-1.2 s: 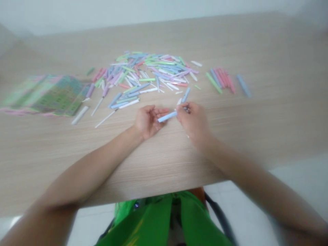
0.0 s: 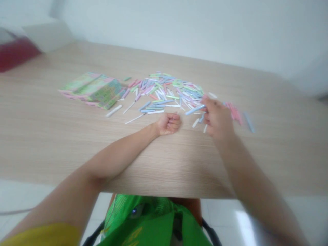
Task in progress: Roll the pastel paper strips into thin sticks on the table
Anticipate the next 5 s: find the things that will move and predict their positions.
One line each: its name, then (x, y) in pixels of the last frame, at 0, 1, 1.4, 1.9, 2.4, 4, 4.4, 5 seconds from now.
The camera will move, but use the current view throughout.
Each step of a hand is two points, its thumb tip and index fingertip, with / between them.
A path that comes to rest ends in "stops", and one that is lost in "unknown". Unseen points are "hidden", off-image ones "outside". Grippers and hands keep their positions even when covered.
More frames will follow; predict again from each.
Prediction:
light blue pen barrel: (195, 109) (211, 130) (207, 115) (188, 112) (172, 110) stops
thin white pen refill: (206, 127) (205, 141) (207, 131) (193, 122) (181, 114) stops
left hand: (180, 114)/(172, 118) (187, 117)/(180, 125) (185, 123)/(179, 129) (172, 109)/(170, 117) (179, 115)/(175, 122) (187, 116)/(181, 130) (185, 112)/(180, 123) (186, 110)/(182, 126)
right hand: (201, 94)/(203, 105) (202, 117)/(208, 122) (201, 111)/(207, 112) unknown

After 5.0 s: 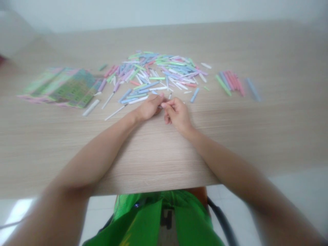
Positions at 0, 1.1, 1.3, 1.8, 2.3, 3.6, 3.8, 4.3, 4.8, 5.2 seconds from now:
left hand: (168, 90)/(170, 110) (166, 92)/(164, 109) (170, 93)/(164, 111) (178, 100)/(167, 115) (168, 93)/(166, 110) (174, 106)/(168, 96) (173, 105)/(170, 93) (173, 101)/(168, 102) (171, 98)/(166, 100) (158, 84)/(157, 94)
right hand: (161, 100)/(167, 107) (163, 103)/(169, 110) (164, 102)/(170, 112) (163, 98)/(169, 115) (164, 104)/(167, 114) (169, 97)/(175, 107) (172, 92)/(175, 106) (170, 93)/(172, 106) (199, 92)/(205, 95) (198, 96)/(197, 96)

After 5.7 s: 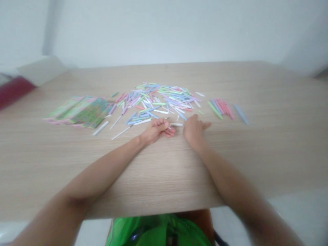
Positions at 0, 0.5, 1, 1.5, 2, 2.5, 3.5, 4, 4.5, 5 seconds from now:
light blue pen barrel: (182, 116) (184, 118) (176, 119) (176, 123) (170, 126) (170, 125) (151, 104) (153, 109) (158, 119) (140, 127)
left hand: (172, 124)/(169, 127) (162, 113)/(160, 119) (159, 111)/(160, 117) (166, 118)/(162, 124) (166, 119)/(164, 124) (169, 121)/(171, 119) (156, 103)/(143, 88) (158, 114)/(150, 97) (161, 124)/(160, 109) (145, 131)/(147, 130)
right hand: (192, 122)/(193, 120) (188, 119)/(191, 118) (185, 115)/(186, 121) (185, 119)/(186, 125) (177, 123)/(176, 130) (177, 121)/(171, 134) (184, 124)/(177, 121) (187, 121)/(181, 120) (192, 118)/(189, 116) (169, 119)/(172, 125)

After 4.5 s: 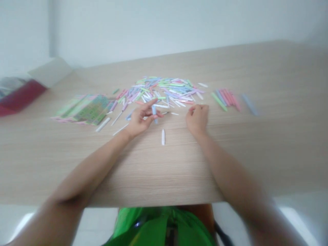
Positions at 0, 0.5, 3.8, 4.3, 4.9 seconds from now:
light blue pen barrel: (155, 114) (138, 123) (135, 144) (135, 151) (134, 149)
thin white pen refill: (163, 113) (156, 116) (124, 131) (122, 135) (126, 145)
left hand: (158, 119)/(157, 103) (142, 127)/(145, 125) (137, 145)/(139, 138) (137, 148)/(140, 142) (135, 149)/(138, 147)
right hand: (193, 112)/(190, 110) (168, 113)/(172, 119) (144, 129)/(143, 127) (144, 133)/(145, 138) (136, 146)/(138, 153)

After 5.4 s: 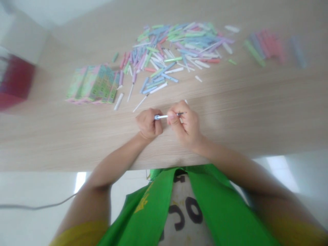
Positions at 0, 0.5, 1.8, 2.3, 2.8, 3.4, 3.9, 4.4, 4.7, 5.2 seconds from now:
light blue pen barrel: (156, 118) (157, 116) (137, 103) (179, 100) (190, 97) (198, 93) (194, 97) (191, 100) (191, 104) (194, 103)
thin white pen refill: (170, 116) (175, 110) hidden (215, 91) stops
small white pen plug: hidden hidden hidden hidden hidden (180, 100) (180, 95) (180, 95) (180, 94) (193, 87)
left hand: (159, 116)/(162, 116) (158, 113)/(159, 117) (116, 90)/(118, 104) (172, 93)/(166, 98) (181, 99)/(187, 97) (184, 100)/(180, 99) (180, 94)/(179, 94) (180, 90)/(178, 93) (166, 85)/(161, 84) (162, 86)/(158, 79)
right hand: (168, 114)/(171, 120) (168, 103)/(173, 113) unknown

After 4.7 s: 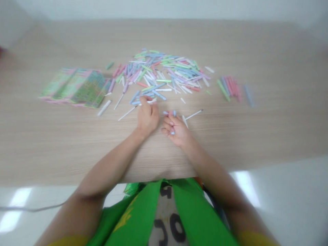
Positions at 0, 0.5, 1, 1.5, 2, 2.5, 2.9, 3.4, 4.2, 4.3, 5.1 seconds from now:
light blue pen barrel: (174, 122) (177, 122) (173, 124) (176, 125) (192, 114) (187, 115) (186, 114) (179, 115) (165, 116) (164, 114) (168, 116)
small white pen plug: (166, 113) (177, 109) (169, 109) (162, 109) (169, 119) (166, 111) (167, 109) (167, 112) hidden hidden hidden
left hand: (154, 102)/(150, 100) (151, 102)/(148, 96) (172, 113)/(173, 112) (164, 104)/(171, 108) (172, 119)/(178, 124) (169, 111)/(168, 110) (166, 105)/(161, 110) (169, 109)/(169, 115) (170, 115)/(172, 113) (168, 114)/(171, 112) (174, 117)/(174, 113)
right hand: (165, 107)/(165, 118) (178, 103)/(174, 115) (167, 109)/(170, 120) (178, 110)/(171, 123) (203, 101)/(193, 113) (198, 103)/(190, 116) (194, 106)/(190, 115) (187, 109)/(183, 114) (175, 114)/(171, 120) (173, 116)/(170, 121) unknown

